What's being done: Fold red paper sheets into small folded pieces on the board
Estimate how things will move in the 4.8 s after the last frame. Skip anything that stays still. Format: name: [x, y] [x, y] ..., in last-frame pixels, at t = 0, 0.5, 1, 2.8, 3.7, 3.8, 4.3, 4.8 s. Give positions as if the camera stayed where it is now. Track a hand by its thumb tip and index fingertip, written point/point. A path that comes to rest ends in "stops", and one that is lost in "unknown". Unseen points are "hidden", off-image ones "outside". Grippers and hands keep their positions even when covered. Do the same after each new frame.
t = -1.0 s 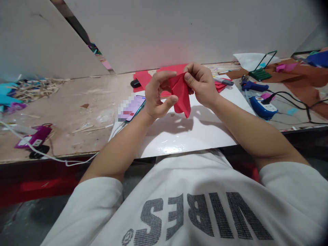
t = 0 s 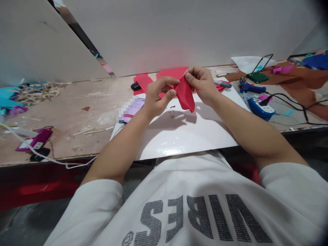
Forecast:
creased red paper sheet: [184, 93] [179, 100] [177, 100] [179, 77] [176, 88] [177, 88] [175, 84] [179, 86]
left hand: [174, 93]/[177, 84] [179, 87]/[173, 85] [176, 85]/[171, 88] [171, 80]/[168, 84] unknown
right hand: [183, 70]/[186, 78] [173, 85]/[178, 88] [172, 90]/[173, 92] [175, 84]/[180, 82] [183, 78]/[183, 83] [182, 80]/[183, 84] [172, 96]/[174, 87] [173, 95]/[175, 90]

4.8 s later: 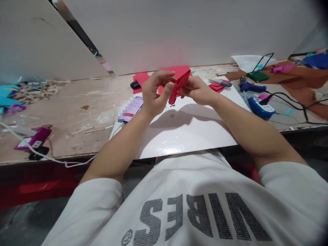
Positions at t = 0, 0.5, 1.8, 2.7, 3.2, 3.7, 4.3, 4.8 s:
creased red paper sheet: [179, 85] [180, 84] [173, 90] [171, 94] stops
left hand: [171, 82]/[170, 74] [179, 91]/[174, 78] [181, 95]/[175, 85] [178, 91]/[173, 87] [180, 100]/[173, 88] [184, 99]/[173, 88] stops
right hand: [173, 94]/[175, 89] [177, 95]/[179, 90] [180, 82]/[172, 80] [176, 89]/[168, 85] [174, 88]/[169, 87] [179, 88]/[171, 87] [180, 85]/[171, 85] [179, 84]/[172, 85]

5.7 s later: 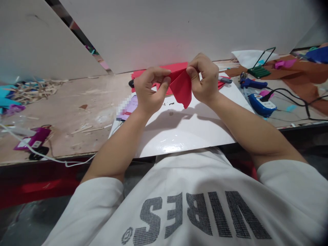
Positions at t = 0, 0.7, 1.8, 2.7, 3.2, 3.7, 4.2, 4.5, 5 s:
left hand: [168, 81]/[167, 74] [167, 77]/[159, 63] [170, 85]/[166, 84] [171, 83]/[165, 80] [175, 82]/[170, 82] [173, 78]/[168, 80] [172, 79]/[172, 77] [168, 80]/[174, 79] [169, 80]/[172, 81]
right hand: [188, 65]/[188, 76] [189, 69]/[183, 76] [177, 78]/[180, 83] [183, 71]/[181, 76] [185, 67]/[185, 74] [185, 68]/[183, 74] [186, 70]/[185, 76] [180, 70]/[185, 79] [177, 72]/[183, 80]

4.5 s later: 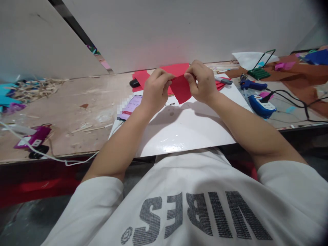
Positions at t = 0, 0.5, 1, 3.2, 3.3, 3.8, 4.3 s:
creased red paper sheet: [180, 88] [180, 90] [179, 95] [185, 71] [184, 66] [181, 67] [182, 71]
left hand: [169, 80]/[175, 79] [170, 81]/[173, 82] [174, 82]/[172, 87] [181, 87]/[173, 93] [181, 81]/[173, 90] [185, 79]/[175, 92] [188, 82]/[179, 94]
right hand: [181, 71]/[186, 79] [178, 73]/[184, 81] [177, 77]/[181, 85] unknown

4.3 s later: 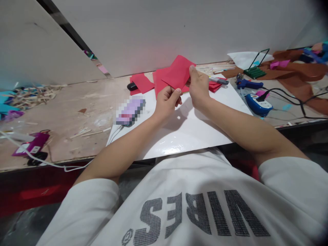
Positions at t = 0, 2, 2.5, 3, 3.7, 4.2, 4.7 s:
creased red paper sheet: [178, 73] [165, 90] [170, 88] [173, 86] [168, 89] stops
left hand: [184, 83]/[176, 95] [173, 80]/[166, 78] [160, 77]/[163, 85] [158, 79]/[156, 79] [157, 81]/[156, 74] [153, 78]/[151, 71] [159, 72]/[155, 68]
right hand: [191, 53]/[187, 78] [168, 102]/[178, 102] [173, 87]/[180, 81] [182, 83]/[183, 71] [172, 85]/[175, 69] [187, 63]/[178, 65] [169, 81]/[174, 69]

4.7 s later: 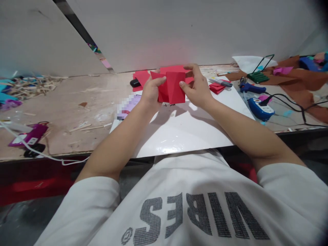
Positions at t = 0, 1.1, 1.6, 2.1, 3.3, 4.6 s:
creased red paper sheet: [172, 87] [174, 90] [169, 89] [174, 83] [185, 107] [183, 110]
left hand: [165, 70]/[160, 66] [176, 83]/[161, 68] [174, 79]/[151, 66] [173, 80]/[156, 59] [181, 119]/[183, 120] [183, 131]/[190, 122]
right hand: [174, 80]/[180, 68] [171, 83]/[175, 75] [168, 103]/[169, 72] [175, 88]/[181, 67] [189, 115]/[195, 111] [191, 121]/[194, 117]

